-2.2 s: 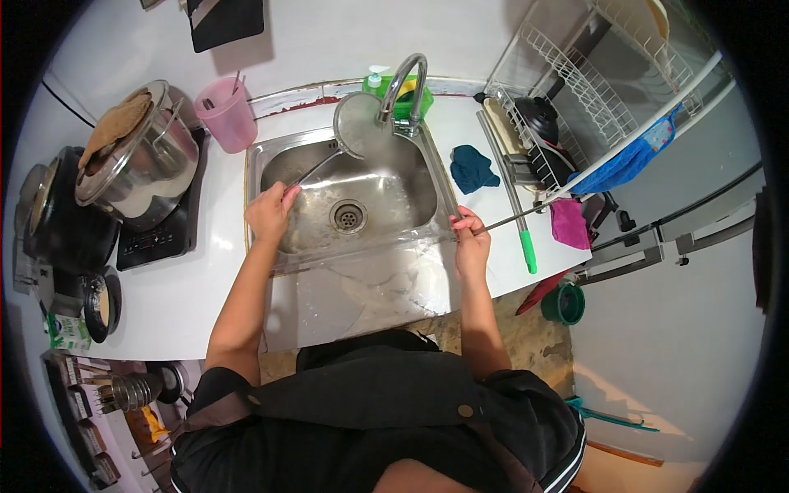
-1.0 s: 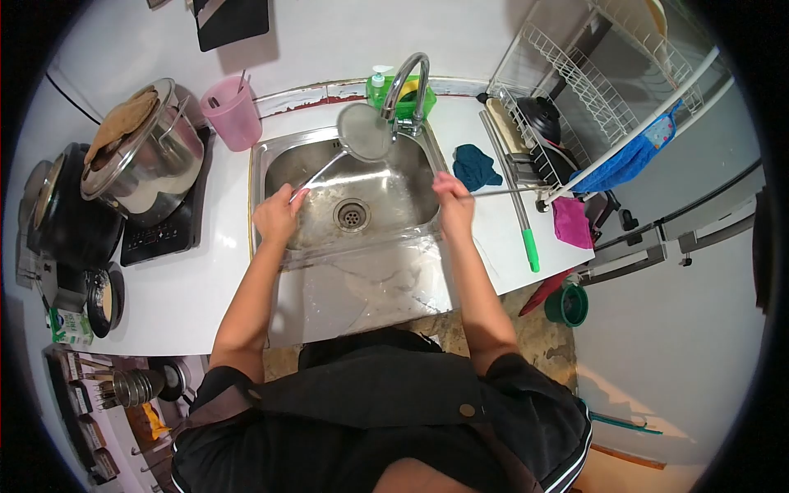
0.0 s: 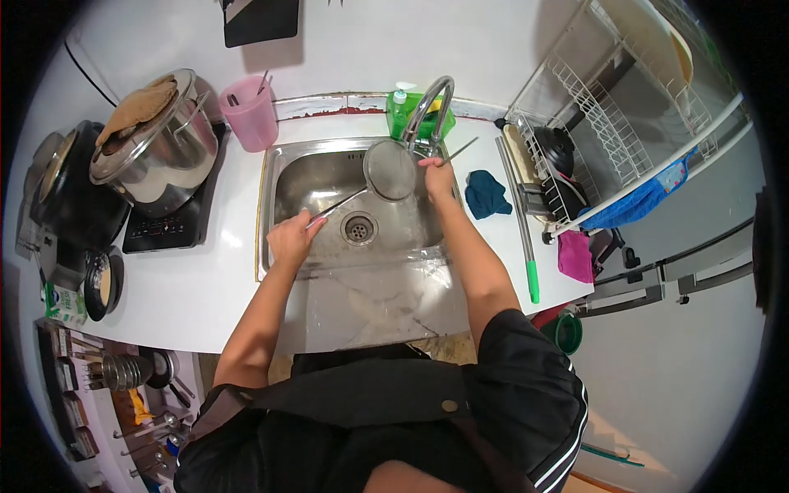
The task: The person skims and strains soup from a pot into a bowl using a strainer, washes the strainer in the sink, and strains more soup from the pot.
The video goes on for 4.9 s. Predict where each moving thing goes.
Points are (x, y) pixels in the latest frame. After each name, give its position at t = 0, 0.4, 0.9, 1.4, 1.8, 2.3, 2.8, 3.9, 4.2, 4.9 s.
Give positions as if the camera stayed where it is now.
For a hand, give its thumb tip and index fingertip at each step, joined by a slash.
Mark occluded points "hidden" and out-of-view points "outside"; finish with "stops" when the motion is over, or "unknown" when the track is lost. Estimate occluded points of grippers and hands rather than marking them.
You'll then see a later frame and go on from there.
metal mesh strainer: (376, 180) (391, 185) (402, 183) (388, 168) (403, 162) (395, 154) (381, 146) (371, 173) (370, 178) (340, 167)
long metal spoon: (452, 155) (500, 196) (507, 218) (506, 222) (511, 227) (511, 230) (508, 229) (511, 237) (503, 219) (434, 123)
left hand: (325, 221)/(305, 226) (333, 217)/(313, 219) (339, 203)/(315, 203) (330, 193)/(307, 195) (343, 184)/(320, 184) (330, 182)/(306, 184) (318, 182)/(295, 188) (307, 205)/(284, 209) (305, 207)/(283, 209) (282, 215)/(263, 218)
right hand: (430, 169)/(420, 165) (462, 187)/(453, 185) (470, 204)/(461, 202) (468, 205)/(458, 204) (473, 209)/(463, 208) (472, 212)/(463, 211) (470, 211)/(460, 210) (475, 218)/(466, 216) (458, 192)/(450, 188) (422, 152)/(416, 149)

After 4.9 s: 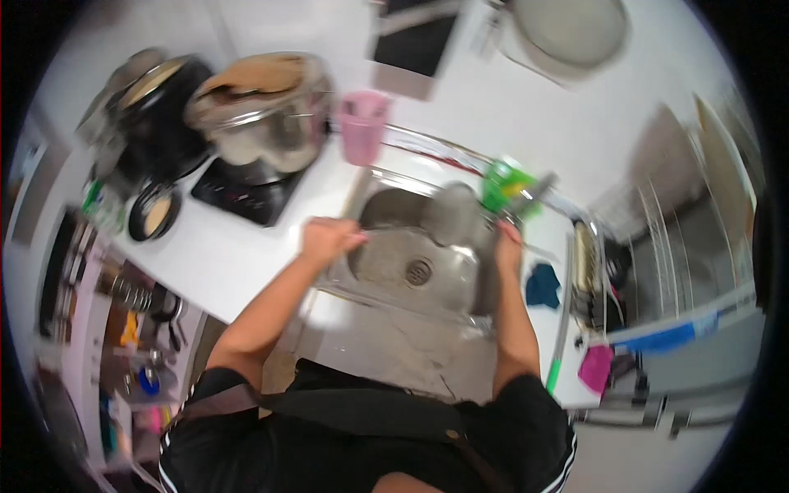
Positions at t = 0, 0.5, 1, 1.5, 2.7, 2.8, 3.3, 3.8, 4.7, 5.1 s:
metal mesh strainer: (436, 221) (415, 201) (352, 254) (299, 255) (124, 83) (124, 84) (138, 93) (143, 91) (135, 85) (134, 83)
long metal spoon: (524, 206) (555, 378) (394, 492) (404, 488) (253, 444) (252, 431) (282, 423) (285, 430) (281, 433) (283, 437)
left hand: (367, 242)/(348, 236) (352, 219)/(334, 215) (316, 250)/(306, 243) (253, 283)/(246, 307) (109, 81)/(110, 79) (108, 82)/(109, 79) (110, 87)/(105, 93) (113, 96)/(107, 103) (105, 95)/(99, 104) (104, 94)/(99, 104)
right hand: (504, 228)/(499, 223) (535, 332)/(538, 320) (395, 435)/(402, 425) (388, 430)/(397, 419) (270, 384)/(281, 374) (269, 370)/(279, 359) (291, 360)/(303, 348) (293, 365)/(304, 355) (288, 372)/(299, 363) (289, 374)/(300, 366)

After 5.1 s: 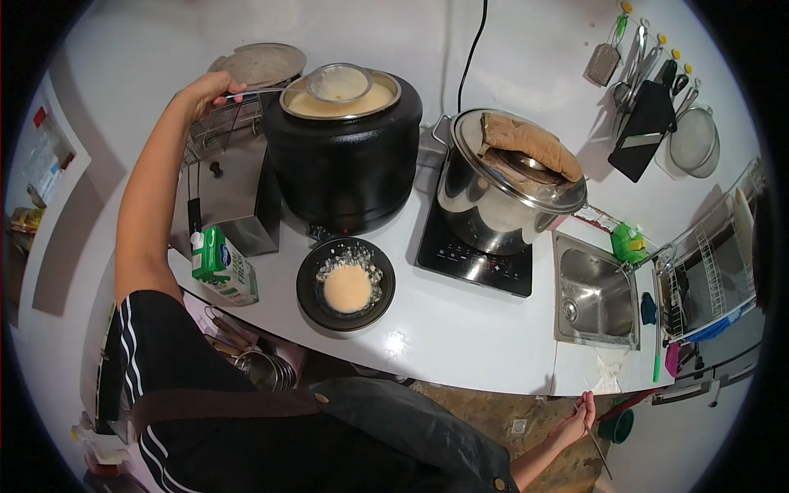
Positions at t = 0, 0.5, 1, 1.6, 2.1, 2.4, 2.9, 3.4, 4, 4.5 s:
metal mesh strainer: (319, 85) (311, 78) (297, 85) (299, 95) (321, 249) (325, 263) (317, 255) (289, 76) (336, 78) (333, 90)
long metal spoon: (595, 444) (593, 439) (600, 421) (600, 411) (601, 387) (602, 370) (599, 368) (601, 375) (602, 404) (597, 412)
left hand: (244, 85)/(235, 98) (239, 89)/(231, 104) (229, 104)/(225, 118) (223, 139)/(229, 153) (263, 319)/(264, 304) (266, 334)/(271, 315) (274, 332)/(272, 317) (204, 160)/(215, 158) (290, 66)/(291, 64) (328, 76)/(325, 73)
right hand: (586, 404)/(591, 395) (584, 401)/(588, 392) (586, 385)/(588, 375) (581, 376)/(584, 365) unknown

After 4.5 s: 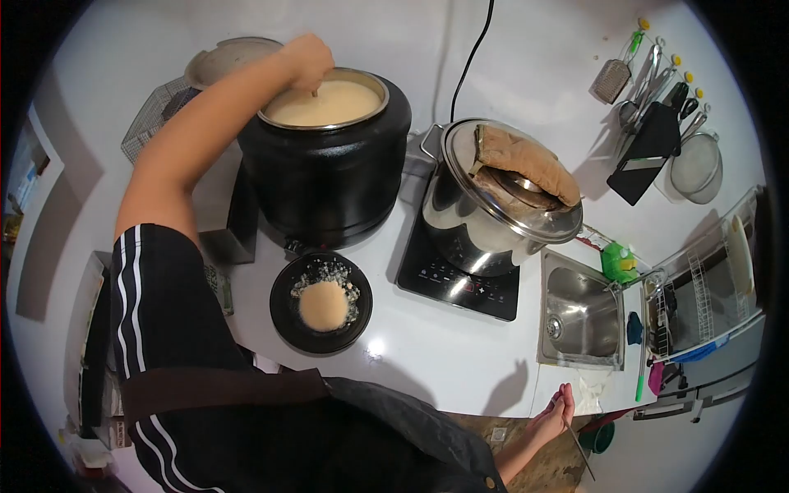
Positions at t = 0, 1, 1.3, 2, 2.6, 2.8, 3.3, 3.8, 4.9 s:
metal mesh strainer: (314, 94) (320, 104) (310, 99) (310, 109) (325, 103) (323, 103) (309, 105) (291, 113) (289, 89)
long metal spoon: (576, 440) (571, 451) (574, 446) (580, 427) (579, 429) (579, 427) (601, 346) (351, 102) (354, 65)
left hand: (310, 78)/(306, 75) (316, 97)/(309, 101) (297, 75)/(298, 82) (243, 87)/(240, 91) (243, 96)/(236, 102) (241, 96)/(235, 104) (229, 101)/(224, 110) (215, 112)/(212, 125) (206, 96)/(200, 107)
right hand: (564, 397)/(569, 386) (561, 407)/(567, 397) (563, 404)/(569, 394) (564, 385)/(568, 375) (562, 388)/(567, 377) (562, 387)/(566, 376) (578, 314)/(590, 291) (405, 91)/(383, 87) (395, 59)/(378, 53)

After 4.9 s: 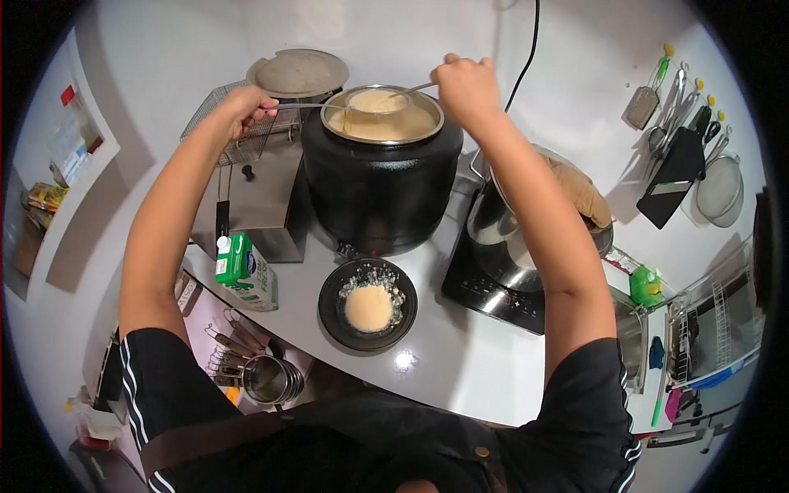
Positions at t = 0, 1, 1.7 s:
metal mesh strainer: (355, 104) (360, 83) (361, 78)
long metal spoon: (418, 89) (424, 70) (422, 68)
left hand: (276, 101)/(270, 111) (274, 77)/(268, 87) (273, 67)/(271, 77)
right hand: (454, 86)/(439, 79) (460, 67)/(446, 60) (465, 63)/(452, 56)

